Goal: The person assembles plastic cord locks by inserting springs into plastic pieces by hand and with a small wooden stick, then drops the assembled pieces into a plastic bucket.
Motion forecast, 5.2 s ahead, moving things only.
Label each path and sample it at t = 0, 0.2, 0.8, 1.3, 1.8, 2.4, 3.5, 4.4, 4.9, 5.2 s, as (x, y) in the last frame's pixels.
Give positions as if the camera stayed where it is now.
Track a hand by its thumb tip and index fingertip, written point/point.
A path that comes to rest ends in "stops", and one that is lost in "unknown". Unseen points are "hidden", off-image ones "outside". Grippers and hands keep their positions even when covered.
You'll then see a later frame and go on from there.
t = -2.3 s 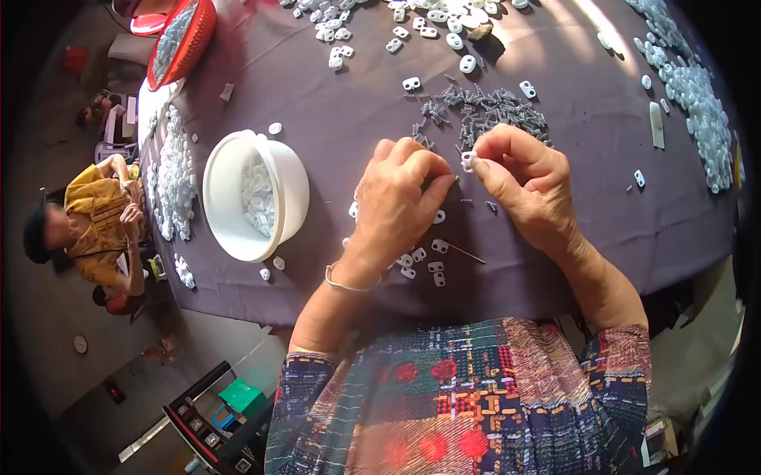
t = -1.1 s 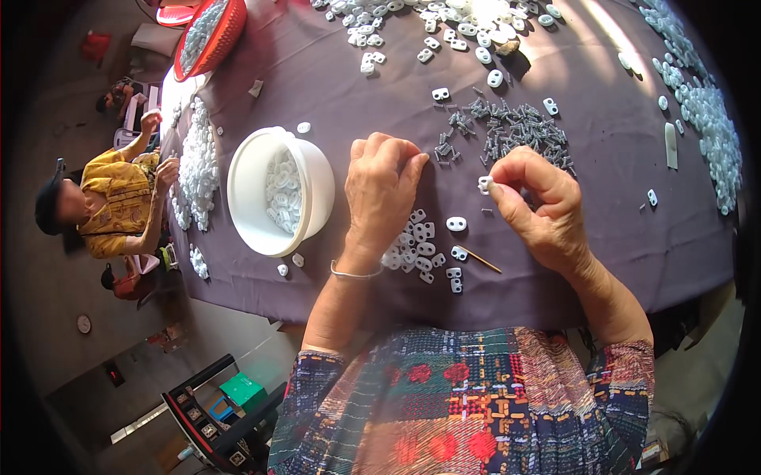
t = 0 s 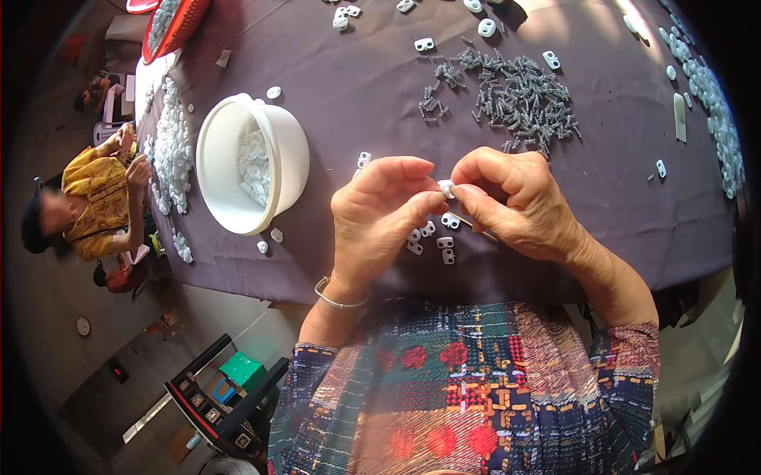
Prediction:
white two-hole cord lock plunger: (446, 188) (447, 188) (446, 185) (452, 172) (454, 171) (456, 168) (454, 169) (460, 149) (464, 144) (462, 144)
small metal spring: hidden hidden (439, 189) (441, 178) hidden hidden hidden (448, 155) (451, 148) (449, 148)
left hand: (439, 194)/(428, 165) (444, 197)/(429, 170) (442, 194)/(427, 167) (442, 189)/(424, 147) (442, 179)/(444, 177) (445, 180)/(447, 175) (448, 178)/(449, 178) (445, 186)/(439, 175) (405, 185)/(395, 164) (441, 180)/(436, 168)
right hand: (461, 193)/(467, 191) (462, 193)/(469, 194) (458, 184)/(455, 189) (460, 173)/(460, 187) (464, 175)/(464, 185) (467, 173)/(468, 179) (462, 171)/(461, 176) (466, 153)/(465, 160) (471, 148)/(468, 152) (471, 149)/(468, 153)

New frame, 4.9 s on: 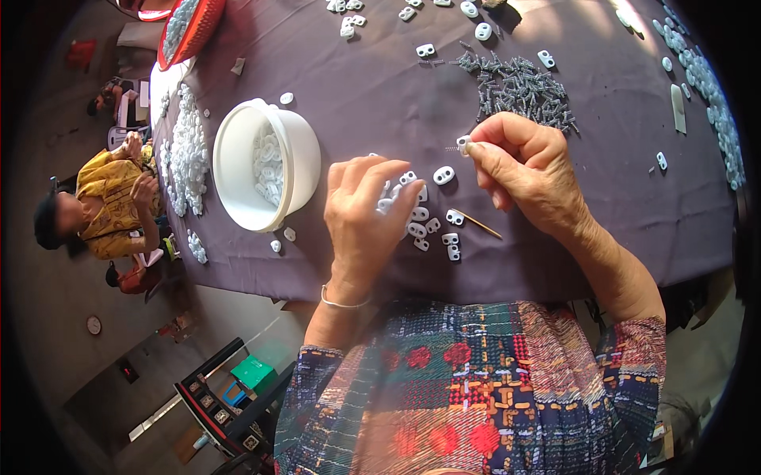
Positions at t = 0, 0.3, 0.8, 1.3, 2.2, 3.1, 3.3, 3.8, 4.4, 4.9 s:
white two-hole cord lock plunger: (464, 144) (462, 143) (456, 174) (454, 180) (451, 188) (454, 186) (451, 184) (453, 191) (449, 210) (448, 211)
small metal spring: (452, 148) (450, 148) (446, 181) (447, 186) hidden hidden hidden hidden hidden hidden
white oval cord lock housing: (444, 176) (448, 177) (429, 188) (436, 187) (442, 192) (446, 184) (444, 184) (446, 195) (436, 218) (435, 217)
left hand: (411, 186)/(400, 166) (445, 180)/(439, 169) (417, 185)/(421, 178) (428, 191)/(430, 183) (439, 195)/(437, 187) (445, 191)/(445, 185) (443, 189)/(440, 182) (438, 191)/(438, 186) (433, 212)/(437, 210) (434, 215)/(440, 216)
right hand: (470, 147)/(468, 151) (470, 148)/(467, 153) (464, 177)/(467, 181) (465, 184)/(468, 188) (463, 189)/(467, 197) (465, 185)/(466, 194) (462, 184)/(464, 188) (464, 210)/(463, 183) (460, 225)/(464, 206) (459, 222)/(463, 210)

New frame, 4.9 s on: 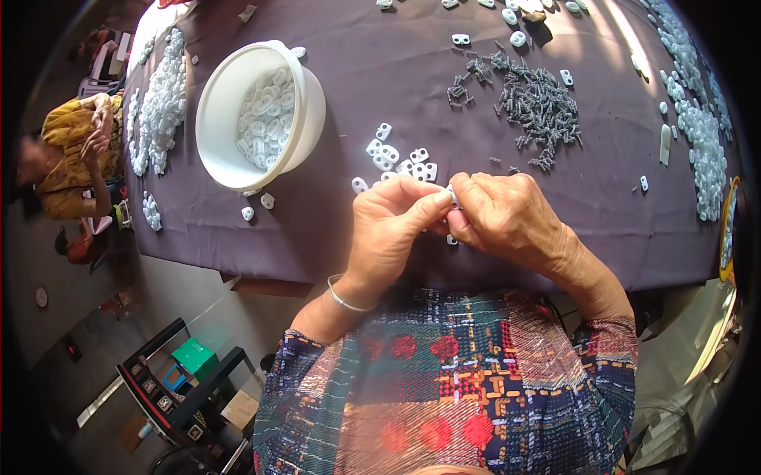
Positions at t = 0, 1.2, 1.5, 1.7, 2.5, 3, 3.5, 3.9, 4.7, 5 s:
white two-hole cord lock plunger: (419, 156) (419, 156) (419, 156) (438, 156) (523, 162) (511, 186) (528, 159) (541, 147) (467, 194) (460, 193)
small metal spring: hidden hidden hidden hidden (499, 161) (499, 161) (499, 161) (487, 173) (461, 198) (460, 201)
left hand: (442, 196)/(446, 198) (255, 131)/(241, 118) (377, 170)/(374, 155) (393, 178)/(389, 162) (421, 181)/(419, 163) (406, 184)/(402, 168) (427, 166)/(428, 155) (484, 168)/(483, 157) (451, 202)/(438, 166) (448, 200)/(435, 168)
right hand: (459, 208)/(467, 196) (467, 170)/(464, 151) (431, 155)/(429, 146) (425, 153)/(426, 146) (529, 159)/(520, 148) (514, 177)/(512, 176) (530, 159)/(526, 148) (544, 146)/(539, 137) (479, 195)/(472, 193) (472, 192)/(468, 192)

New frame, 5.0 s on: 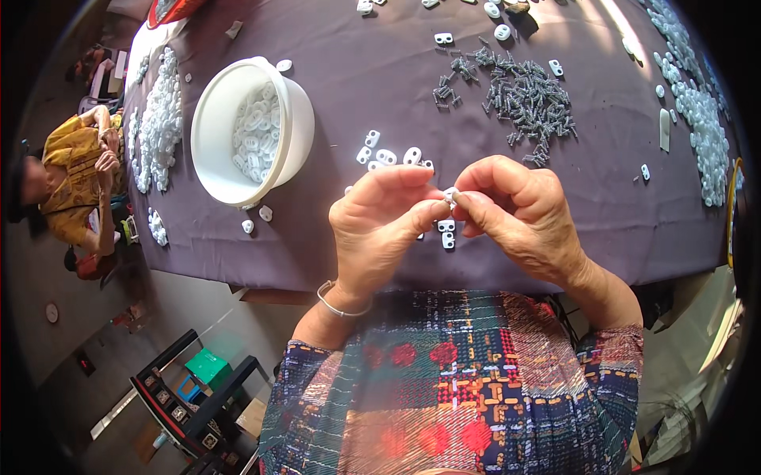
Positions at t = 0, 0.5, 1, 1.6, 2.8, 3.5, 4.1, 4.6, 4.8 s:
white two-hole cord lock plunger: (451, 196) (443, 188) (454, 179) (457, 183) (475, 163) (482, 161) (486, 159) (477, 167) (476, 170)
small metal spring: (451, 204) (447, 195) (444, 187) hidden (463, 169) (470, 166) (475, 164) (469, 170) (470, 173)
white oval cord lock housing: (411, 157) (411, 157) (411, 157) (411, 157) (419, 160) (421, 149) (434, 155) (443, 176) (448, 179)
left hand: (440, 203)/(425, 171) (434, 196)/(423, 172) (442, 197)/(426, 159) (449, 193)/(449, 192) (425, 166)/(412, 157) (400, 157)/(391, 140) (437, 156)/(427, 136) (440, 179)/(434, 163) (443, 183)/(437, 167)
right hand: (464, 194)/(460, 194) (453, 192)/(447, 194) (463, 181)/(458, 186) (467, 185)/(461, 190) (480, 165)/(474, 171) (488, 161)/(482, 167) (490, 162)/(484, 168) (484, 171)/(479, 172) (483, 173)/(478, 176)

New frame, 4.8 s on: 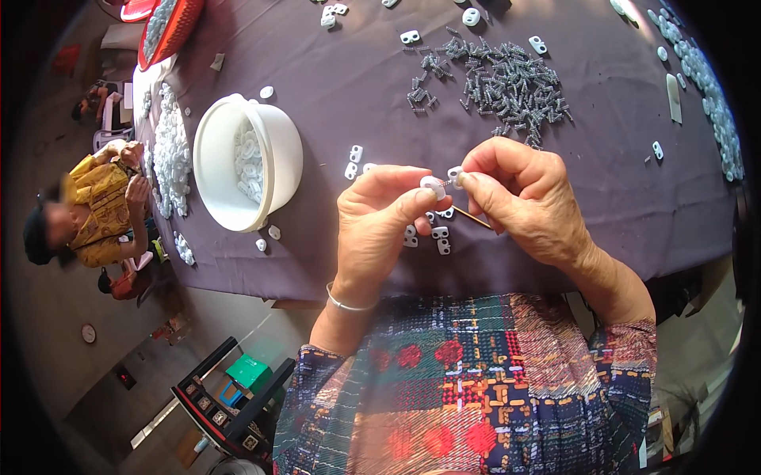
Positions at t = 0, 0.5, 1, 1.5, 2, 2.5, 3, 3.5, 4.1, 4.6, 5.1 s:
white two-hole cord lock plunger: (455, 176) (452, 182) (452, 188) (451, 192) (451, 193) (453, 183) (457, 200) (455, 207) stops
white oval cord lock housing: (433, 186) (432, 192) (439, 195) (441, 198) (442, 199) (446, 186) (455, 201) (454, 208) stops
left hand: (427, 191)/(422, 174) (427, 194)/(426, 183) (434, 198)/(432, 186) (436, 200)/(433, 189) (438, 200)/(433, 190) (436, 188)/(431, 182) (443, 200)/(442, 197) (442, 209)/(445, 202) stops
right hand: (466, 177)/(463, 180) (463, 183)/(463, 187) (463, 189)/(462, 195) (463, 196)/(465, 199) (465, 198)/(467, 204) (459, 194)/(461, 182) (462, 219)/(476, 200) (461, 222)/(469, 207) (461, 225)/(468, 213) (461, 227)/(465, 212) (461, 224)/(462, 204)

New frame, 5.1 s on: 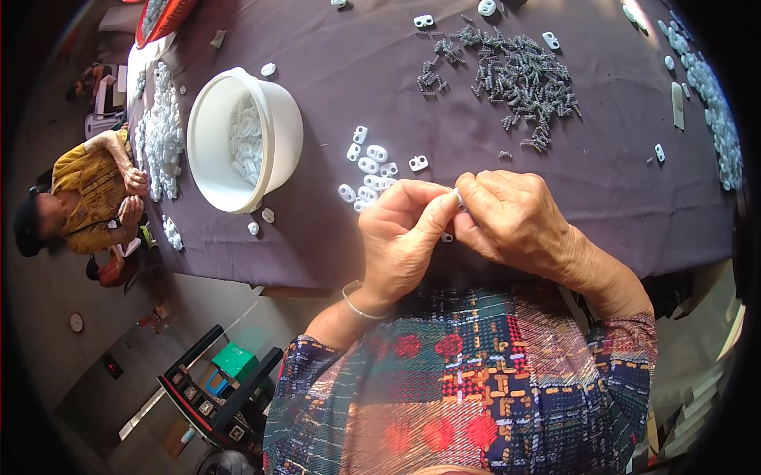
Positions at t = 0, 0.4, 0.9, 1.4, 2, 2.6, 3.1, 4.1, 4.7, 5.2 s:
white two-hole cord lock plunger: (459, 198) (411, 190) hidden hidden hidden hidden hidden hidden hidden hidden
white oval cord lock housing: (458, 199) (405, 190) hidden hidden hidden hidden hidden hidden hidden hidden
white two-hole cord lock plunger: (417, 163) (417, 163) (417, 163) (448, 174) (482, 143) (482, 137) (505, 111) (497, 115) (482, 135) (467, 169)
left hand: (451, 201)/(450, 194) (390, 194)/(390, 187) (392, 162)/(387, 145) (442, 177)/(443, 173) (352, 138)/(342, 133) (433, 102)/(421, 88) (428, 156)/(423, 145) (499, 240)/(493, 236) (431, 176)/(424, 163) (445, 188)/(432, 169)
right hand: (464, 212)/(467, 191) (452, 218)/(454, 174) (469, 171)/(463, 157) (467, 178)/(464, 164) (490, 143)/(488, 139) (490, 140)/(488, 137) (514, 111)/(510, 108) (502, 120)/(499, 112) (492, 136)/(492, 133) (477, 171)/(477, 167)

